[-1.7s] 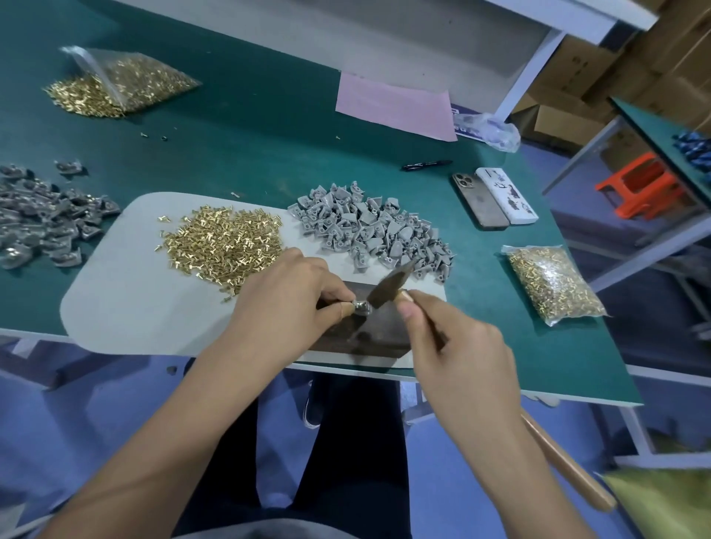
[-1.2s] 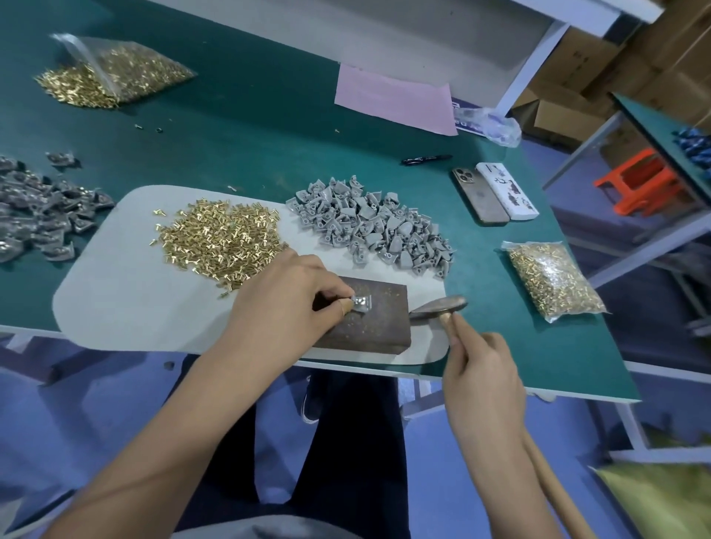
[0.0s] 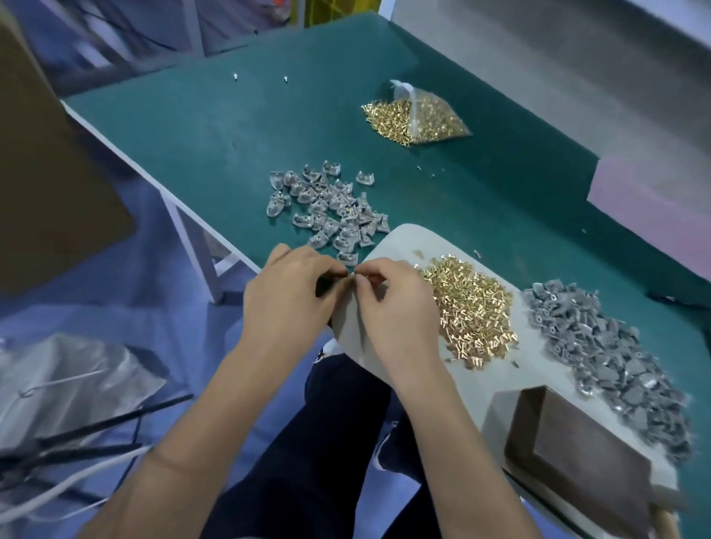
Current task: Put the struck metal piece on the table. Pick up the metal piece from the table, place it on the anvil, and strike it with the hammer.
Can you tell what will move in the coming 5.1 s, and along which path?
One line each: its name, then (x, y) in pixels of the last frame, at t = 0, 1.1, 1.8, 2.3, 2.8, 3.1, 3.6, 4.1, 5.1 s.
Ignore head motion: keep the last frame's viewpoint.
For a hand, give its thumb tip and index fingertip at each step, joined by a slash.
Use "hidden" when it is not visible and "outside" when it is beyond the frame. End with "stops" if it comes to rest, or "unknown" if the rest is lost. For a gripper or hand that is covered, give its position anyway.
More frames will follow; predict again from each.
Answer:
hammer with wooden handle: (664, 516) (664, 516) (664, 516) (664, 516) (664, 516) (664, 516) (664, 516) (661, 510) (654, 499)
small gray metal piece: hidden hidden hidden hidden hidden (594, 394) (615, 467) (607, 459) (621, 473)
left hand: (351, 274)/(345, 272) (470, 370)/(466, 359) (464, 349)/(454, 347) (606, 402)/(582, 382) (604, 379)/(618, 375) (607, 389)/(611, 386) (610, 462)/(605, 450) (601, 456)/(603, 448) (619, 463)/(616, 456)
right hand: (361, 273)/(354, 271) (580, 362)/(565, 358) (576, 391)/(563, 386) (594, 418)/(609, 408) (706, 494)/outside (684, 495)/(695, 505) (633, 481)/(634, 483) (617, 465)/(615, 464) outside/(708, 521)

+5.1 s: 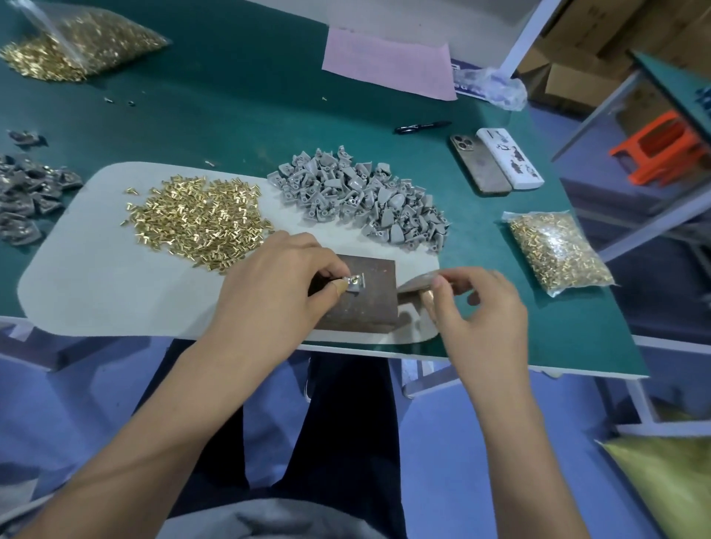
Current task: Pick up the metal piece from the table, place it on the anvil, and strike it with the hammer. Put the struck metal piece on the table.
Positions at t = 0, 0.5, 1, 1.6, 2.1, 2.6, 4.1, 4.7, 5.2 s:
hammer with wooden handle: (420, 288) (472, 265) (418, 237) (431, 230) (411, 255) (430, 291) hidden (435, 294) (435, 294)
small gray metal piece: (354, 283) (357, 282) (357, 281) (356, 282) (356, 282) (352, 280) (10, 229) hidden hidden
left hand: (348, 277)/(348, 273) (352, 276)/(350, 271) (350, 274)/(351, 265) (350, 274)/(348, 268) (350, 274)/(348, 267) (340, 282)/(345, 277) outside (105, 217)/(103, 223) (145, 233)/(138, 234)
right hand: (435, 280)/(437, 279) (481, 275)/(471, 304) (426, 256)/(409, 263) (437, 255)/(425, 240) (424, 267)/(420, 254) (417, 286)/(413, 261) (28, 218)/(20, 207) (186, 217)/(175, 209) (183, 231)/(172, 226)

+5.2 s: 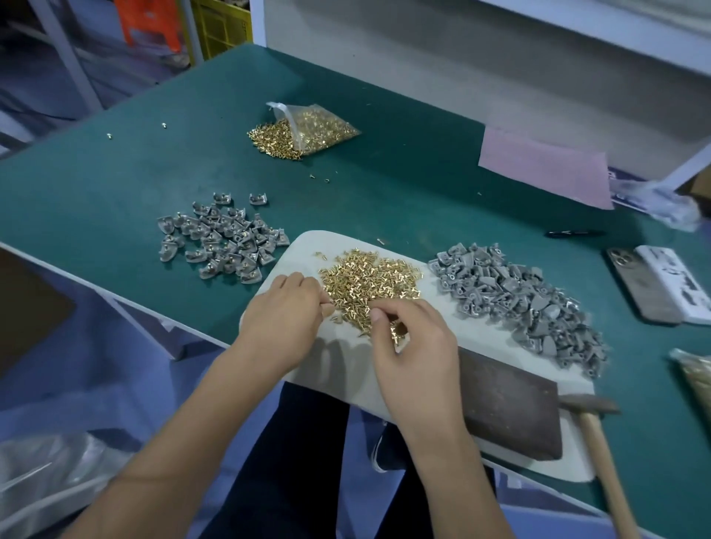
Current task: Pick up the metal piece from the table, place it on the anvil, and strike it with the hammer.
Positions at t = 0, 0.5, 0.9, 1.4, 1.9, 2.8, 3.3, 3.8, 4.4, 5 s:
small gray metal piece: hidden hidden hidden hidden (488, 331) (503, 405) (508, 392) stops
left hand: (331, 297)/(322, 294) (452, 328)/(458, 345) (499, 330)/(501, 340) (471, 297)/(479, 291) (495, 314)/(492, 323) (502, 402)/(497, 388) (517, 397)/(502, 387) (508, 390)/(509, 386) (505, 390)/(506, 380) (516, 394)/(508, 383)
right hand: (379, 313)/(370, 306) (460, 348)/(462, 327) (536, 350)/(533, 345) (532, 350)/(528, 348) (533, 348)/(529, 346) (513, 399)/(506, 405) (519, 393)/(512, 392) (516, 389)/(510, 392) (519, 387)/(514, 393) (513, 388)/(510, 379)

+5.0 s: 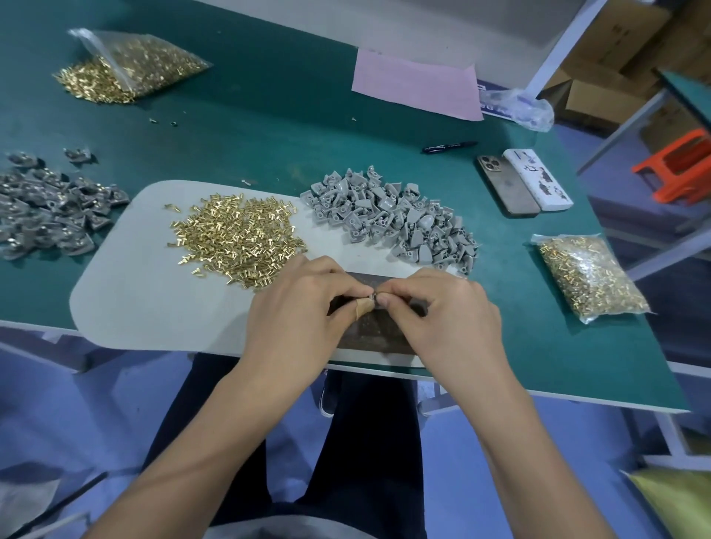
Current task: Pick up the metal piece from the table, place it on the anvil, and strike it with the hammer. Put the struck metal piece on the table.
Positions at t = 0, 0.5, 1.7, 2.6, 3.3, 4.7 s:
hammer with wooden handle: hidden hidden (447, 262) (468, 261) (431, 291) (469, 328)
small gray metal piece: (375, 299) (382, 300) (393, 301) (394, 299) (391, 301) (104, 276)
left hand: (380, 300)/(375, 292) (374, 296)/(373, 295) (387, 293)/(385, 285) (390, 292)/(386, 283) (392, 292)/(385, 283) (87, 288)/(92, 278)
right hand: (382, 296)/(377, 288) (430, 295)/(417, 280) (473, 276)/(452, 266) (486, 291)/(469, 267) (456, 315)/(445, 286) (122, 278)/(105, 264)

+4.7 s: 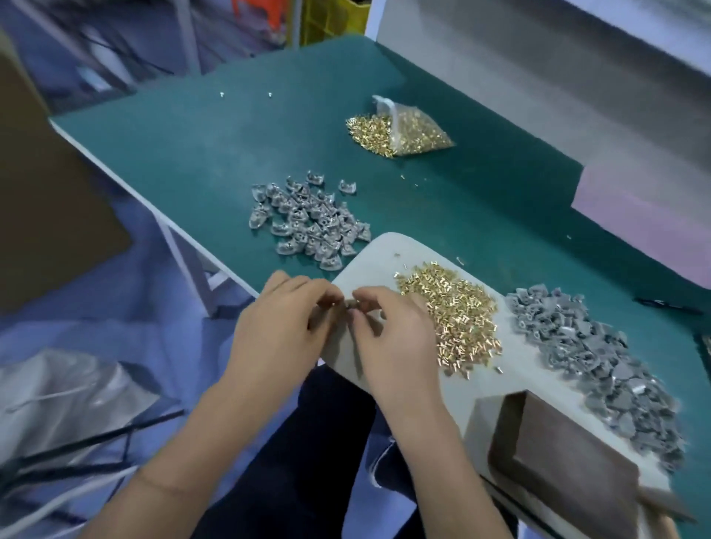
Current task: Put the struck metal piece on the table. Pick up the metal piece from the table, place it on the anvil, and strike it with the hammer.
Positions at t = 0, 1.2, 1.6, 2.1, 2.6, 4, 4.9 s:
small gray metal piece: hidden hidden hidden hidden hidden (601, 384) (583, 455)
left hand: (335, 308)/(341, 301) (410, 335)/(419, 336) (447, 345)/(460, 344) (594, 444)/(589, 430) (568, 355)/(584, 357) (600, 377)/(598, 369) (579, 455)/(576, 442)
right hand: (357, 310)/(352, 294) (478, 341)/(472, 335) (491, 369)/(489, 355) (591, 449)/(601, 432) (620, 442)/(619, 425) (658, 432)/(671, 433) (591, 453)/(587, 453)

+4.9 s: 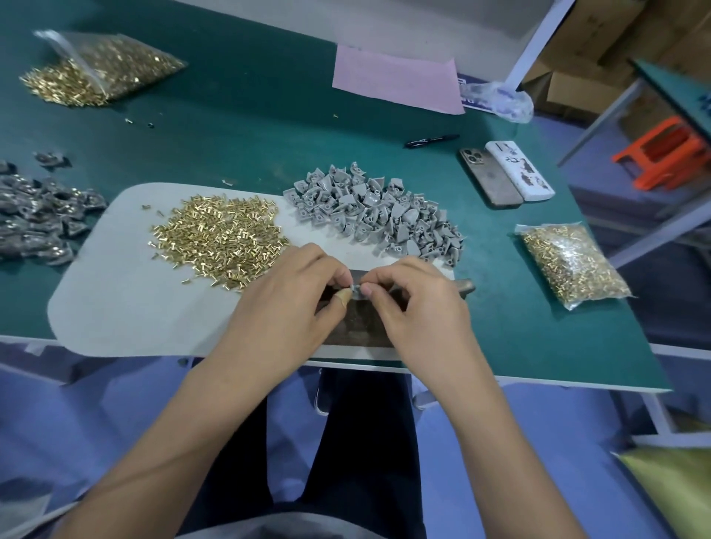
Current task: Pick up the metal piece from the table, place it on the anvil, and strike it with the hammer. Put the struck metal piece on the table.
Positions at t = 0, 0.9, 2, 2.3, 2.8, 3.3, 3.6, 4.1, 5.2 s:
hammer with wooden handle: (464, 288) (464, 288) (417, 248) (424, 242) (424, 244) (414, 269) (454, 300) (435, 319) hidden
small gray metal piece: (357, 291) (356, 290) (363, 290) (363, 290) (364, 290) (364, 291) (363, 289) (276, 275) (21, 250)
left hand: (348, 293)/(348, 284) (349, 290)/(349, 282) (355, 288)/(353, 284) (354, 285)/(352, 285) (356, 289)/(352, 284) (354, 288)/(352, 280) (352, 287)/(351, 281) (270, 283)/(269, 281) (29, 273)/(25, 274)
right hand: (365, 286)/(362, 288) (360, 284)/(353, 287) (434, 262)/(411, 250) (436, 259)/(416, 250) (441, 262)/(420, 252) (429, 278)/(423, 257) (471, 327)/(459, 300) (294, 278)/(287, 262) (52, 235)/(48, 228)

